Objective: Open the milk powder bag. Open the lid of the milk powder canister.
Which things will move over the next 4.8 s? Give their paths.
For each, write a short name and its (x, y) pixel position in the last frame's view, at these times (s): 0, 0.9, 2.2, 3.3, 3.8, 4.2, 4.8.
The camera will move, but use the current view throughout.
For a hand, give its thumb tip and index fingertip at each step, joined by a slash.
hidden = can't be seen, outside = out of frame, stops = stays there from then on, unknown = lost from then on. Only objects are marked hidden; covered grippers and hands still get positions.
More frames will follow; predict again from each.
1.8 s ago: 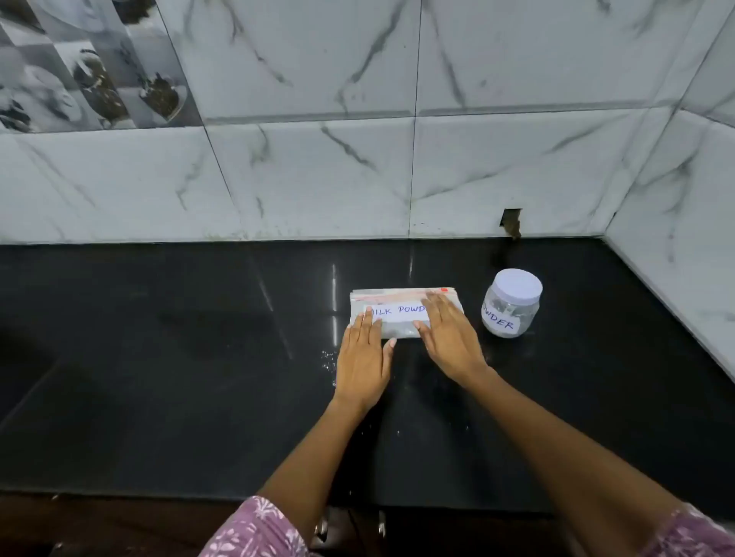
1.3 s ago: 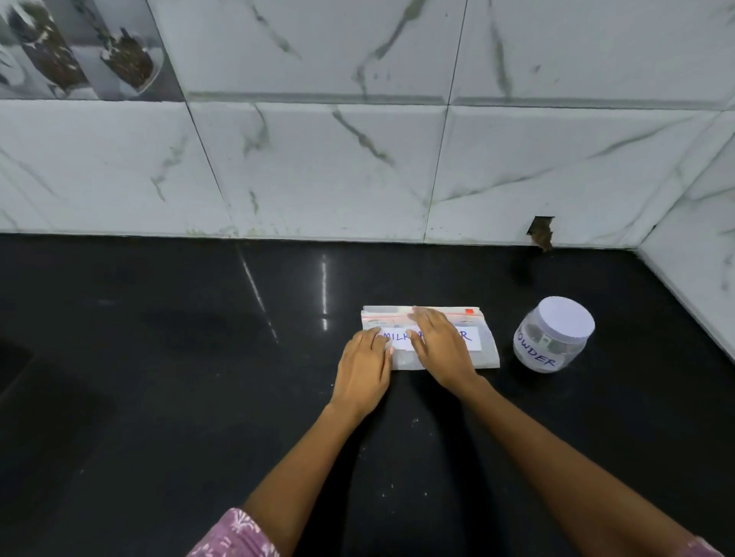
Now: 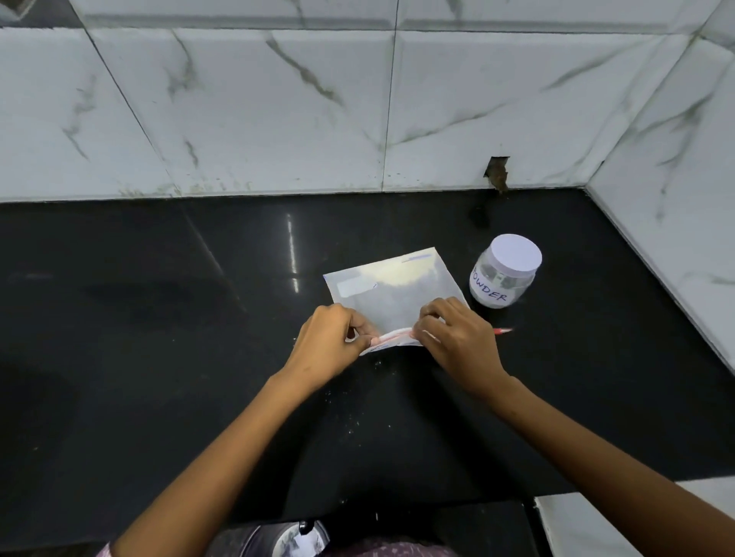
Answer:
clear zip bag labelled MILK POWDER: (394, 299) (395, 296) (404, 306) (410, 316) stops
left hand: (373, 338)/(378, 338) (398, 331)/(391, 332) (380, 363)/(403, 322) (504, 293)/(479, 259) (514, 274)/(495, 253) (520, 281)/(493, 255) (534, 276)/(490, 254)
right hand: (419, 325)/(426, 331) (418, 320)/(420, 322) (483, 333)/(474, 313) (494, 252)/(520, 240) (491, 256)/(515, 245) (494, 277)/(507, 236) (501, 273)/(490, 229)

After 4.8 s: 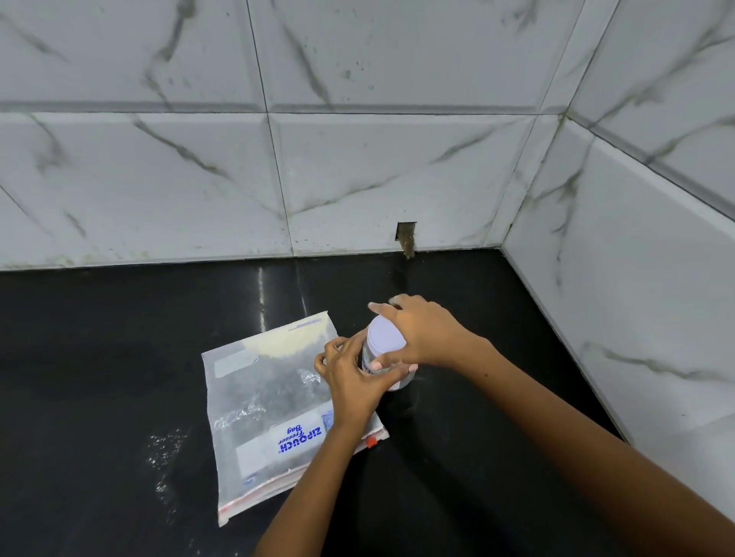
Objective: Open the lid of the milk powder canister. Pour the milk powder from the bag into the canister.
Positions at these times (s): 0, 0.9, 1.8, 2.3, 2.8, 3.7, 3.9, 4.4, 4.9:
clear zip bag labelled MILK POWDER: (287, 408) (287, 408) (284, 399) (280, 400) (275, 396) (250, 345) (252, 360) (261, 346) (264, 341)
round white jar lid: (388, 335) (393, 328) (422, 424) stops
left hand: (410, 360)/(373, 332) (411, 361)/(374, 330) (352, 432)/(340, 406) (301, 465)/(299, 439) (285, 451)/(293, 440) (186, 266)/(231, 249) (252, 294)/(255, 284) (296, 275)/(299, 278) (304, 276)/(307, 279)
right hand: (373, 359)/(370, 306) (391, 360)/(371, 317) (398, 432)/(407, 410) (340, 451)/(342, 452) (328, 455)/(325, 455) (311, 287)/(302, 282) (317, 291)/(305, 289) (321, 286)/(314, 281) (379, 336)/(382, 323)

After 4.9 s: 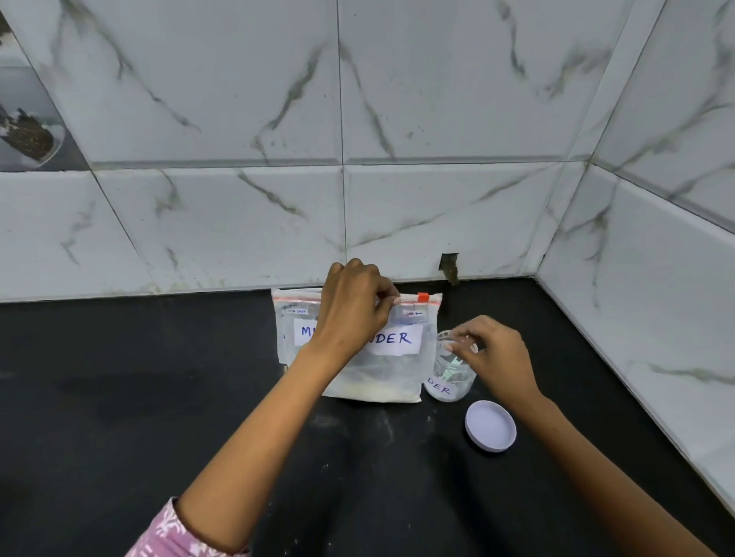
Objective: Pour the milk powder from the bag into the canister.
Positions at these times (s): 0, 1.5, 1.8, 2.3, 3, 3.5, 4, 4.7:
clear zip bag labelled MILK POWDER: (358, 346) (360, 326) (404, 326) (421, 343) (399, 356) (394, 355) (385, 308) (344, 324)
small clear labelled jar: (451, 366) (302, 422) stops
left hand: (398, 289)/(398, 292) (407, 266)/(408, 271) (434, 250)/(435, 254) (355, 299)/(357, 297) (327, 325)/(323, 318) (319, 328)/(315, 322) (295, 283)/(296, 281) (247, 318)/(244, 300)
right hand: (450, 344)/(452, 333) (392, 394)/(405, 381) (453, 377)/(449, 372) (489, 349)/(494, 337) (489, 349)/(486, 343) (439, 404)/(450, 389) (456, 333)/(463, 346) (444, 342)/(456, 356)

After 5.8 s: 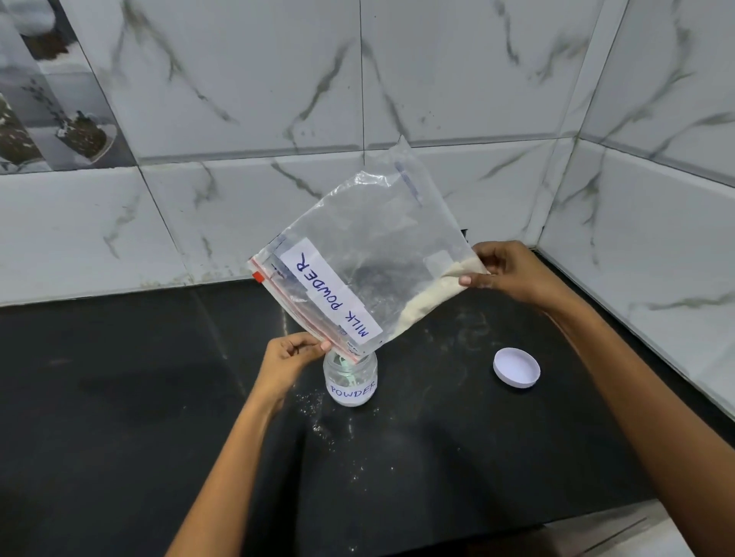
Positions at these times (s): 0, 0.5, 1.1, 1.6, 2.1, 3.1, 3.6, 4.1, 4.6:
clear zip bag labelled MILK POWDER: (367, 255) (371, 251) (364, 257) (357, 257) (347, 260) (347, 266) (354, 258) (354, 270) (349, 272)
right hand: (462, 280)/(461, 271) (469, 264)/(464, 256) (475, 263)/(469, 252) (468, 245)/(465, 239) (455, 238)/(450, 220) (428, 237)/(427, 233) (430, 237)/(437, 235) (455, 253)/(451, 245) (434, 241)/(439, 233)

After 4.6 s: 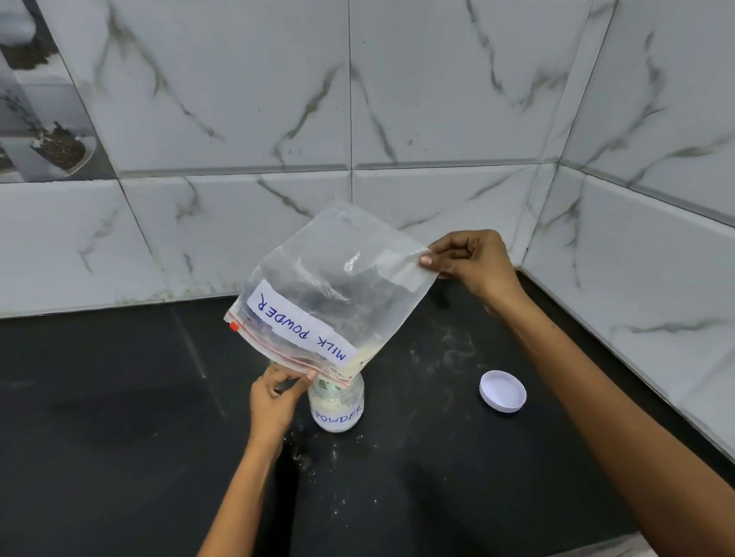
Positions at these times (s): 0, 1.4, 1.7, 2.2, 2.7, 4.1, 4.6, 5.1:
clear zip bag labelled MILK POWDER: (333, 294) (315, 313) (314, 306) (315, 304) (312, 309) (305, 344) (299, 339) (310, 344)
left hand: (315, 374)/(315, 374) (306, 375)/(306, 371) (304, 367)/(310, 354) (307, 370)/(313, 354) (308, 376)/(310, 358) (305, 374)/(308, 358) (299, 360)/(303, 346) (302, 371)/(305, 351)
right hand: (419, 265)/(424, 257) (368, 248)/(378, 242) (373, 239)/(382, 233) (366, 236)/(375, 231) (353, 245)/(368, 228) (351, 343)/(355, 342) (354, 331)/(356, 332) (351, 338)/(356, 337)

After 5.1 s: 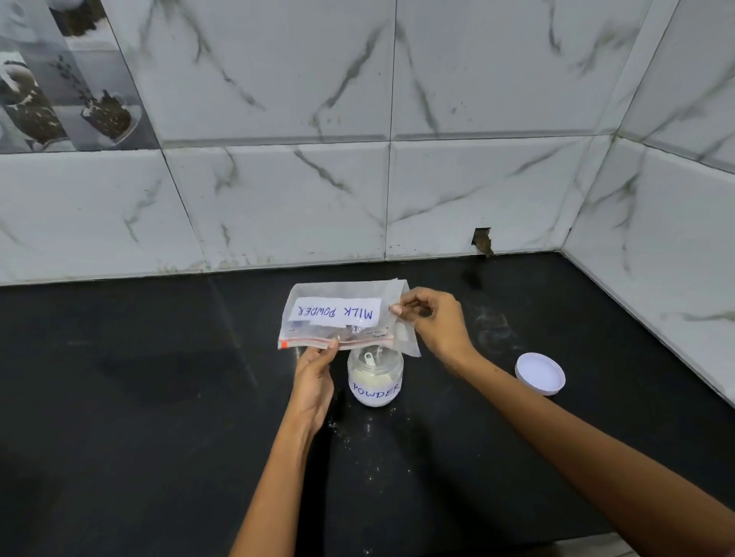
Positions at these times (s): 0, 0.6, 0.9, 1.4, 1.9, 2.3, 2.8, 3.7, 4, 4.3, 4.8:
clear zip bag labelled MILK POWDER: (348, 316) (350, 320) (347, 322) (349, 319) (348, 304) (374, 292) (394, 259) (427, 267) (408, 277) (397, 308) outside
left hand: (340, 342)/(342, 324) (348, 346)/(350, 326) (348, 347)/(350, 329) (348, 340)/(349, 326) (348, 298)/(344, 300) (348, 305)/(333, 324) (385, 243)/(376, 218) (432, 241)/(430, 238) (431, 237)/(431, 233) (400, 283)/(398, 278) (271, 554)/(270, 552)
right hand: (390, 312)/(394, 311) (402, 324)/(406, 325) (399, 325)/(404, 327) (402, 316)/(406, 314) (410, 273)/(417, 274) (398, 255)/(400, 246) (415, 228)/(417, 218) (475, 249)/(476, 225) (450, 236)/(450, 216) (453, 274)/(443, 282) (369, 510)/(369, 514)

